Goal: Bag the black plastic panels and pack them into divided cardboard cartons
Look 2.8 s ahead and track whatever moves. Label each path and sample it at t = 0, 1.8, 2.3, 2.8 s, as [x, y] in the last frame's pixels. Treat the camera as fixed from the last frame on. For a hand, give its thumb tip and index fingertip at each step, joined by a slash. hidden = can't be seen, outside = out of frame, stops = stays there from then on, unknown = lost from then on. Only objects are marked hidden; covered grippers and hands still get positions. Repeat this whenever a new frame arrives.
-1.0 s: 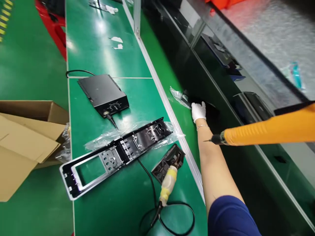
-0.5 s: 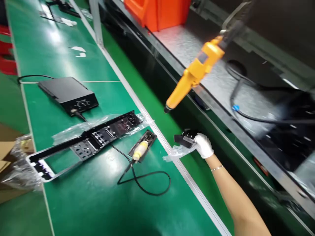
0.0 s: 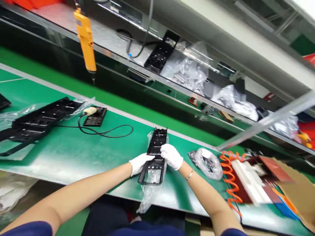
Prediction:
long black plastic panel: [156, 156] hidden [216, 184] [186, 180]
clear plastic sleeve bag: [152, 184] [171, 140] [168, 168] [166, 164]
left hand: [157, 153]/[160, 152] [180, 153]/[183, 150] [155, 136]/[149, 136] [155, 140]/[155, 133]

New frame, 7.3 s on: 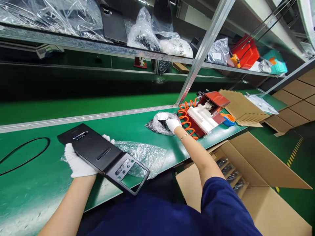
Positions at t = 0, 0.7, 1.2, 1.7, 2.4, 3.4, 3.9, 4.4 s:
long black plastic panel: [104, 157] [122, 156] [116, 155] [122, 154] [125, 155] [119, 154] [227, 147] [234, 146]
small black plastic insert: hidden [142, 125] [105, 124] [103, 128] [104, 131] hidden hidden hidden
left hand: [67, 144]/[91, 134] [95, 134]/[115, 129] [91, 134]/[111, 127] [101, 134]/[109, 131] [104, 136]/[111, 133] [75, 140]/[105, 129] [139, 158]/[140, 148] [138, 157]/[138, 148]

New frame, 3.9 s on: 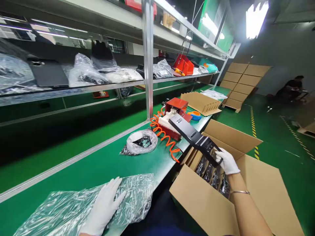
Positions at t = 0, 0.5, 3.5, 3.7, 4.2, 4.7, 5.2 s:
long black plastic panel: [196, 139] [203, 136] [186, 125] [186, 125] [187, 126] [202, 133] [192, 146]
left hand: [123, 193]/[121, 181] [121, 191]/[120, 181] [91, 185]/[87, 176] [102, 194]/[101, 185] [103, 194]/[103, 185] [103, 194]/[101, 186] [91, 183]/[91, 164]
right hand: [214, 152]/[214, 149] [220, 143]/[218, 141] [176, 155]/[173, 152] [201, 145]/[197, 144] [204, 132]/[202, 132] [228, 134]/[226, 136] [231, 129]/[233, 130]

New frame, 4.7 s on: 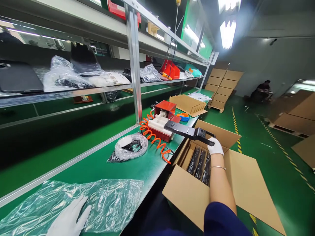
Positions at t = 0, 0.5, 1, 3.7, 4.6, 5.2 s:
long black plastic panel: [190, 132] [180, 145] [47, 165] [68, 193] [68, 162] [109, 168]
left hand: [89, 207]/[87, 199] [75, 195]/[74, 175] [66, 216]/[59, 216] [29, 199]/[65, 183] [21, 200]/[12, 211] outside/[6, 206]
right hand: [213, 132]/[212, 134] [213, 127]/[214, 128] [89, 191]/[91, 171] [59, 218]/[71, 180] [101, 140]/[79, 157] [148, 141]/[151, 139]

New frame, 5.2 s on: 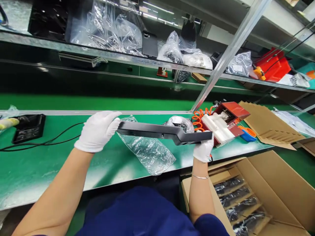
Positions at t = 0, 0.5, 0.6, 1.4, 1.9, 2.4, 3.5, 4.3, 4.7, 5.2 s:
long black plastic panel: [165, 132] [166, 152] [160, 148] [201, 155] [207, 167] [193, 175] [183, 167] [176, 165] [166, 159] [164, 146]
clear plastic sleeve bag: [148, 149] [148, 149] [148, 149] [148, 149] [136, 136] [134, 135] [137, 132] [135, 131] [134, 131] [150, 129]
left hand: [122, 120]/[123, 117] [125, 137]/[131, 141] [121, 136]/[125, 136] [110, 115]/[109, 114] [156, 156]/[154, 158] [159, 150]/[156, 153] [166, 165]/[173, 167] unknown
right hand: [202, 133]/[204, 133] [203, 143]/[208, 138] [199, 146]/[206, 137] [238, 171]/[236, 171] [248, 182]/[245, 178] [226, 181]/[223, 178] [214, 174]/[212, 172] [208, 172]/[206, 169] [199, 167]/[198, 165] [190, 159]/[189, 158]

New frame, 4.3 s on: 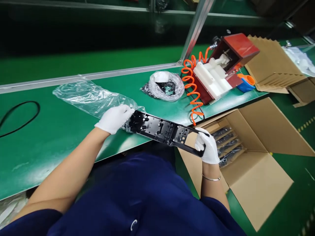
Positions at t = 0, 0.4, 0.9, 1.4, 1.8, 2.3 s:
long black plastic panel: [165, 131] [153, 127] [147, 113] [132, 102] [123, 106] [122, 106]
clear plastic sleeve bag: [85, 101] [81, 100] [106, 93] [99, 90] [88, 97] [97, 104]
right hand: [199, 133]/[197, 129] [189, 130]/[188, 127] [178, 123]/[179, 121] [160, 117]/[162, 114] [154, 115]/[156, 113] [147, 113]/[141, 114]

